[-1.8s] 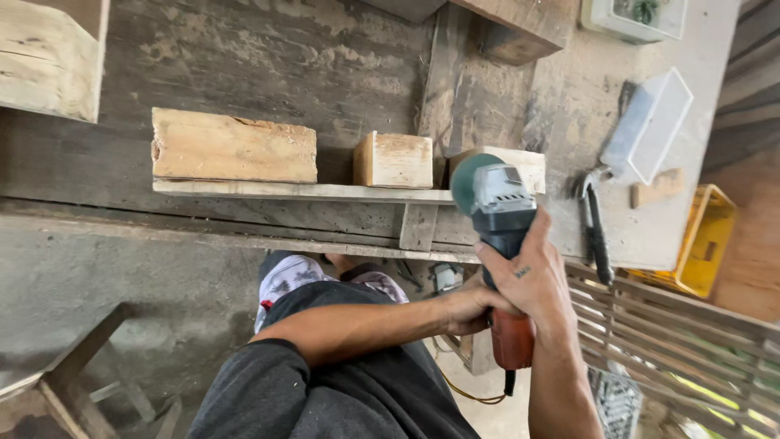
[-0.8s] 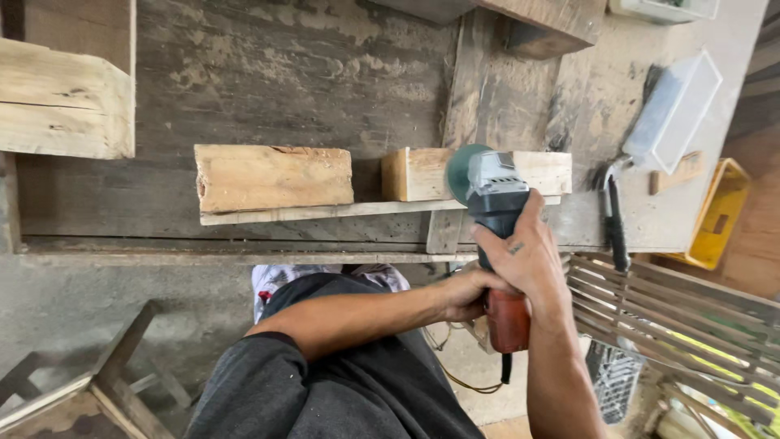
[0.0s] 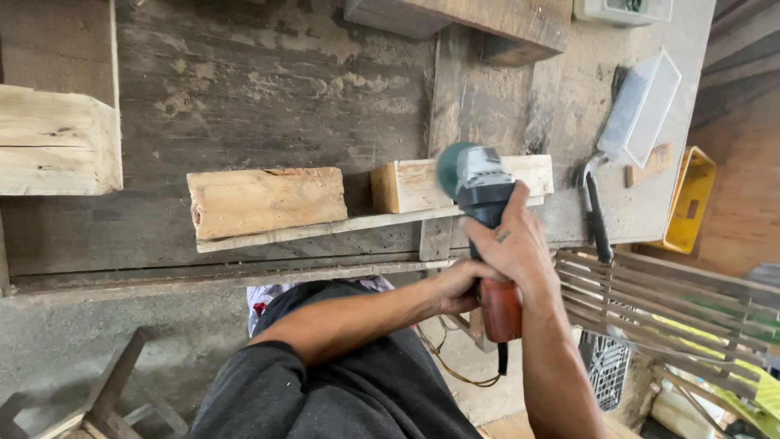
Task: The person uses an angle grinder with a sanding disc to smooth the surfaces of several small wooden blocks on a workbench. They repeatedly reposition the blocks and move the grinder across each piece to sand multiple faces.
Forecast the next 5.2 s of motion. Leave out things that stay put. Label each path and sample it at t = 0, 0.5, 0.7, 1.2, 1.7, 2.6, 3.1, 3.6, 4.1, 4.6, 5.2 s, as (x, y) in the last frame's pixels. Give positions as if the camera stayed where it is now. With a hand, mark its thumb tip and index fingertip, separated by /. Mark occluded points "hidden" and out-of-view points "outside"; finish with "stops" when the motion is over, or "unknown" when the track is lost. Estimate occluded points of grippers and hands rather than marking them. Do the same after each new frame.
red and black angle grinder: (491, 232) (475, 235) (475, 237) (499, 239) (476, 228) (506, 237) (423, 247) (325, 285) (316, 296) (412, 294) (400, 292)
left hand: (505, 274)/(520, 265) (493, 286)/(505, 265) (488, 291)/(499, 267) (512, 286)/(526, 281) (488, 279)/(506, 259) (517, 280)/(525, 268) (446, 291)/(461, 273) (350, 355)/(380, 300) (328, 364)/(362, 318) (417, 349)/(436, 341) (425, 337)/(437, 323)
right hand: (465, 221)/(514, 186) (450, 230)/(499, 186) (455, 234)/(500, 194) (480, 228)/(535, 193) (451, 224)/(505, 182) (491, 232)/(534, 201) (400, 250)/(446, 196) (293, 296)/(343, 234) (279, 306)/(345, 249) (384, 286)/(446, 257) (371, 276)/(424, 238)

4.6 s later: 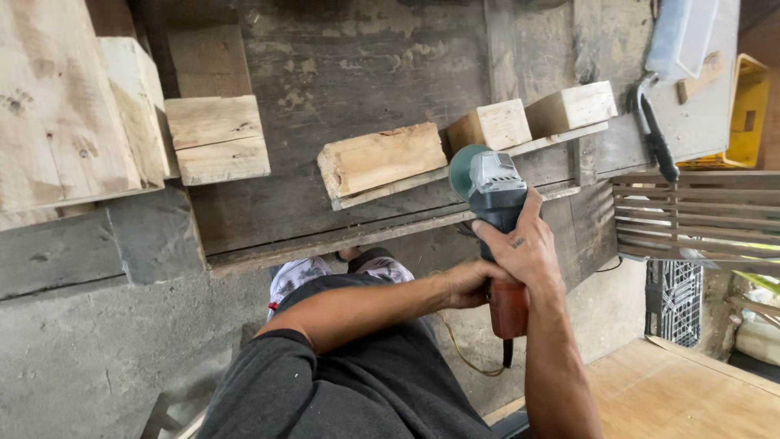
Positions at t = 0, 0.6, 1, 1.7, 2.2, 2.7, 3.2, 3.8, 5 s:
red and black angle grinder: (501, 232) (494, 228) (499, 206) (494, 200) (484, 192) (466, 205) (472, 201) (427, 216) (442, 184)
left hand: (515, 279)/(528, 273) (526, 262)/(531, 252) (531, 238)/(536, 233) (525, 232)/(531, 225) (511, 229)/(524, 218) (494, 248)/(504, 221) (496, 244)/(506, 220) (469, 263)/(473, 223) (474, 222)/(487, 208)
right hand: (479, 226)/(529, 191) (469, 216)/(507, 176) (473, 194)/(511, 158) (465, 191)/(498, 156) (453, 189)/(494, 144) (442, 209)/(477, 155) (443, 202)/(482, 148) (407, 228)/(431, 161) (410, 185)/(444, 124)

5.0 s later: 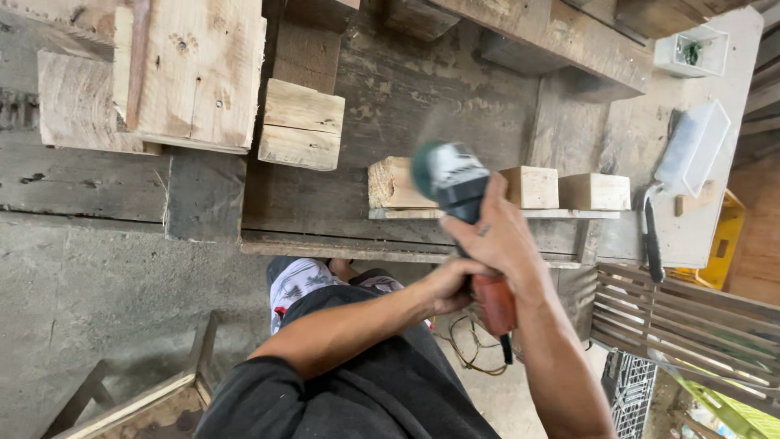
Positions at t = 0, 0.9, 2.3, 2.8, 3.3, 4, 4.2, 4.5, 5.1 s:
red and black angle grinder: (472, 227) (476, 224) (505, 225) (511, 250) (497, 215) (448, 261) (417, 257) (480, 263) (540, 320)
left hand: (491, 270)/(503, 261) (497, 266)/(510, 259) (517, 262)/(527, 265) (524, 285)/(528, 269) (519, 242)/(522, 238) (467, 297)/(466, 259) (443, 292)/(442, 258) (495, 300)/(497, 282) (526, 358)/(522, 339)
right hand: (446, 219)/(490, 175) (455, 219)/(495, 183) (488, 215)/(536, 193) (498, 246)/(535, 210) (483, 210)/(512, 175) (431, 269)/(456, 218) (405, 267)/(429, 213) (471, 267)/(498, 229) (541, 319)/(553, 301)

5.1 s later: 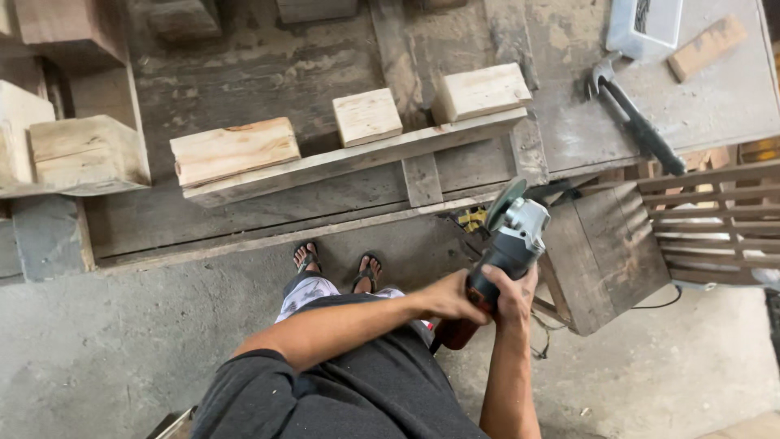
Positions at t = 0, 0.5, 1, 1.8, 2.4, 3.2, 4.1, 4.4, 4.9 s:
red and black angle grinder: (496, 270) (535, 308) (532, 288) (410, 194) (386, 207) (383, 204) (298, 206) (364, 186) (322, 202)
left hand: (488, 319)/(490, 299) (363, 153)/(336, 116) (363, 160)/(347, 139) (456, 238)/(451, 217) (427, 254)/(426, 230) (417, 257)/(418, 229) (343, 256)/(346, 231) (405, 235)/(408, 215) (365, 256)/(367, 228)
right hand: (490, 268)/(508, 244) (539, 304)/(546, 290) (526, 282)/(550, 263) (388, 207)/(418, 159) (365, 215)/(397, 171) (359, 209)/(398, 165) (276, 219)/(308, 171) (333, 191)/(375, 152) (297, 214)/(332, 163)

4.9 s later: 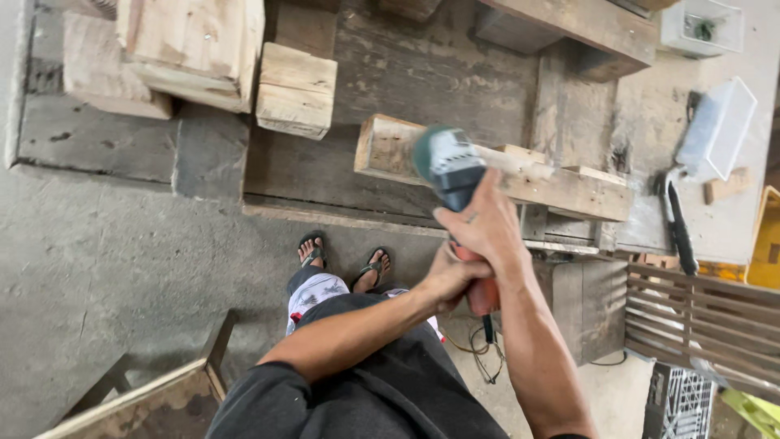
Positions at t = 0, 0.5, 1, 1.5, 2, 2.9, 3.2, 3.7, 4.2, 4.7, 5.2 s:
red and black angle grinder: (463, 210) (455, 192) (439, 212) (433, 216) (430, 225) (438, 225) (536, 255) (432, 219) (570, 255) (476, 226) (510, 225)
left hand: (491, 271)/(491, 245) (489, 247)/(488, 220) (473, 274)/(471, 240) (474, 277)/(473, 246) (470, 286)/(468, 253) (467, 287)/(470, 266) (548, 311)/(550, 296) (463, 278)/(463, 252) (576, 305)/(577, 290) (501, 276)/(496, 253) (527, 278)/(529, 257)
right hand: (442, 214)/(486, 180) (431, 197)/(476, 155) (418, 219)/(461, 178) (414, 225)/(455, 181) (412, 232)/(450, 192) (423, 234)/(456, 207) (516, 240)/(566, 234) (419, 220)/(452, 185) (554, 244)/(596, 237) (468, 242)/(484, 192) (490, 228)/(541, 189)

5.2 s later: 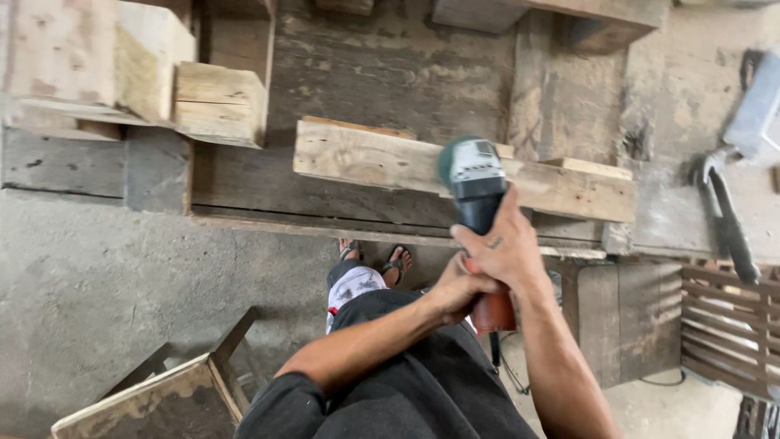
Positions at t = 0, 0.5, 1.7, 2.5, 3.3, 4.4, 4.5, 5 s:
red and black angle grinder: (481, 226) (455, 221) (626, 249) (659, 260) (633, 247) (651, 269) (650, 259) (649, 256)
left hand: (501, 285)/(506, 262) (478, 281)/(483, 252) (631, 299)/(632, 282) (665, 311)/(667, 296) (649, 299)/(647, 279) (669, 327)/(665, 307) (668, 312)/(665, 292) (656, 311)/(658, 288)
right hand: (455, 230)/(518, 184) (434, 229)/(477, 185) (610, 235)/(660, 231) (647, 250)/(696, 235) (626, 239)/(664, 222) (640, 264)/(675, 246) (635, 252)/(681, 230) (627, 252)/(685, 227)

